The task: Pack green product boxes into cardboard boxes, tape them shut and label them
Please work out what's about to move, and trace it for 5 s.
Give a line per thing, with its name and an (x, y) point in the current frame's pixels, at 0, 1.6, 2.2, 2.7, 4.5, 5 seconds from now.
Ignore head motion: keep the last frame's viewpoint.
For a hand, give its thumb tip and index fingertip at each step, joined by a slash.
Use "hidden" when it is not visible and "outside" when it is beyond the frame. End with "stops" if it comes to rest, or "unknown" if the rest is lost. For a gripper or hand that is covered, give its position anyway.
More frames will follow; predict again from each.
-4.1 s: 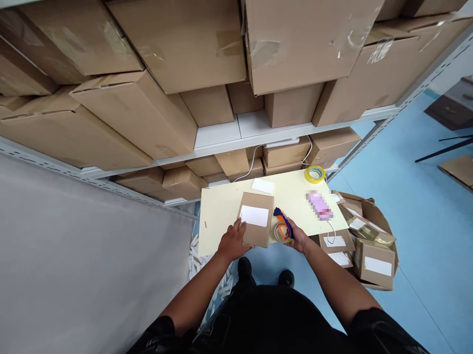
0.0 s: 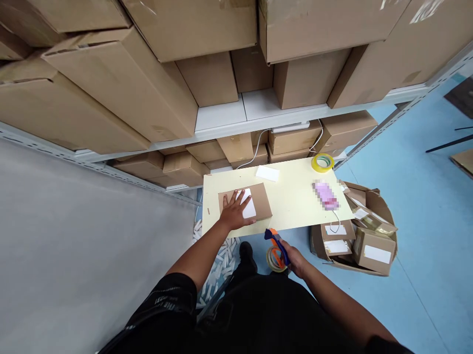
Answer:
orange and blue tape dispenser: (276, 251) hidden (301, 203) stops
left hand: (253, 222)/(250, 197) (266, 213)/(252, 194) (264, 216)/(252, 194) (230, 226)/(224, 216) (220, 199)/(228, 201) (222, 201)/(228, 203)

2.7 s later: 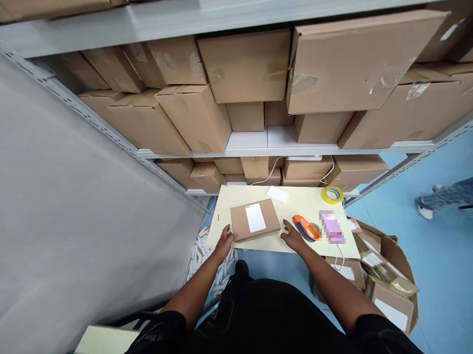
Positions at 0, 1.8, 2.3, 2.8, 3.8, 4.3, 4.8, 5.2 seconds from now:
stack of white labels: (278, 195) (278, 195) (278, 195) (278, 195) (278, 192) (279, 192) (277, 193) (270, 188)
left hand: (235, 233)/(231, 223) (232, 207)/(238, 211) (232, 209)/(237, 212) (251, 193)/(252, 193) (280, 197)/(280, 197) (279, 191)/(278, 193) (261, 187)/(261, 189) (256, 186)/(256, 190)

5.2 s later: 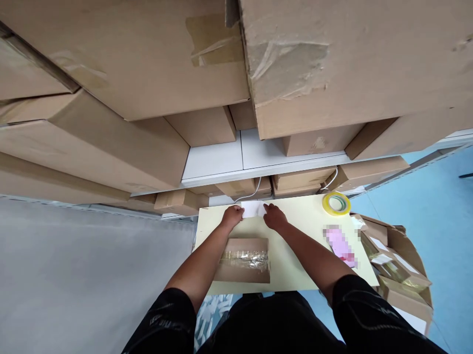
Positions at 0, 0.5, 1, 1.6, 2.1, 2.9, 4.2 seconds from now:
stack of white labels: (262, 208) (262, 209) (269, 216) stops
white adhesive label: (251, 208) (243, 212) (214, 226) (211, 294) outside outside (236, 338)
left hand: (243, 209)/(244, 214) (234, 213)/(234, 217) (207, 234)/(211, 235) (162, 328)/(180, 314) outside outside outside/(208, 352)
right hand: (267, 215)/(264, 206) (262, 217)/(261, 203) (249, 223)/(248, 228) (202, 309)/(215, 286) outside/(243, 332) outside (256, 325)/(257, 327)

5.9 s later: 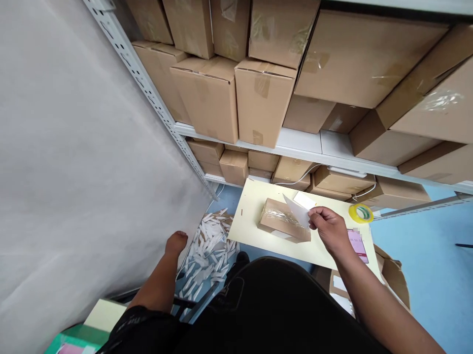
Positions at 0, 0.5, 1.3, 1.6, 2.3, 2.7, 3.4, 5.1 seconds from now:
small brown cardboard box: (283, 220) (283, 220) (283, 220) (283, 220) (283, 220) (283, 216) (293, 220) (443, 303)
white adhesive label: (297, 210) (283, 211) (284, 215) (281, 216) (279, 216) (279, 215) (281, 212) (432, 294)
right hand: (308, 212)/(308, 216) (305, 218)/(303, 219) (305, 225)/(304, 228) (300, 224)/(298, 227) (292, 223)/(293, 215) (303, 229)/(305, 226) (317, 233)/(313, 224) unknown

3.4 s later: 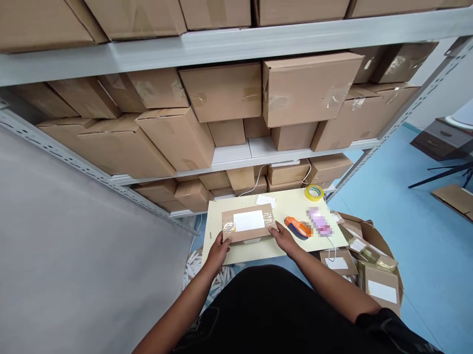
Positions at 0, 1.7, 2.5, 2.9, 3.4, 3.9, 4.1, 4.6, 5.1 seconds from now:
small brown cardboard box: (248, 223) (397, 242) (393, 283) (393, 283) (393, 283) hidden hidden hidden hidden
white adhesive label: (248, 220) (393, 238) (396, 285) (396, 285) (396, 285) hidden hidden hidden hidden
left hand: (231, 236)/(230, 228) (397, 227)/(391, 217) (371, 207)/(370, 206) (330, 209)/(326, 207) (318, 264)/(312, 259) outside/(265, 344) outside outside outside

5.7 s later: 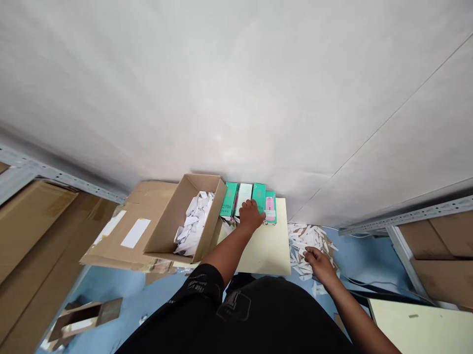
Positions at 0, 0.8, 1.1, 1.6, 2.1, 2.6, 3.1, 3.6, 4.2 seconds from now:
green product box with pink picture: (259, 197) (262, 197) (273, 222) (296, 266) (341, 313) outside outside outside outside
left hand: (264, 213)/(255, 201) (263, 213)/(255, 200) (269, 237)/(260, 215) (273, 256)/(283, 257) outside/(343, 295) outside outside outside outside
right hand: (305, 251)/(303, 249) (317, 258)/(313, 257) (313, 251)/(308, 249) (310, 258)/(298, 253) (369, 340)/(352, 310) outside outside outside outside

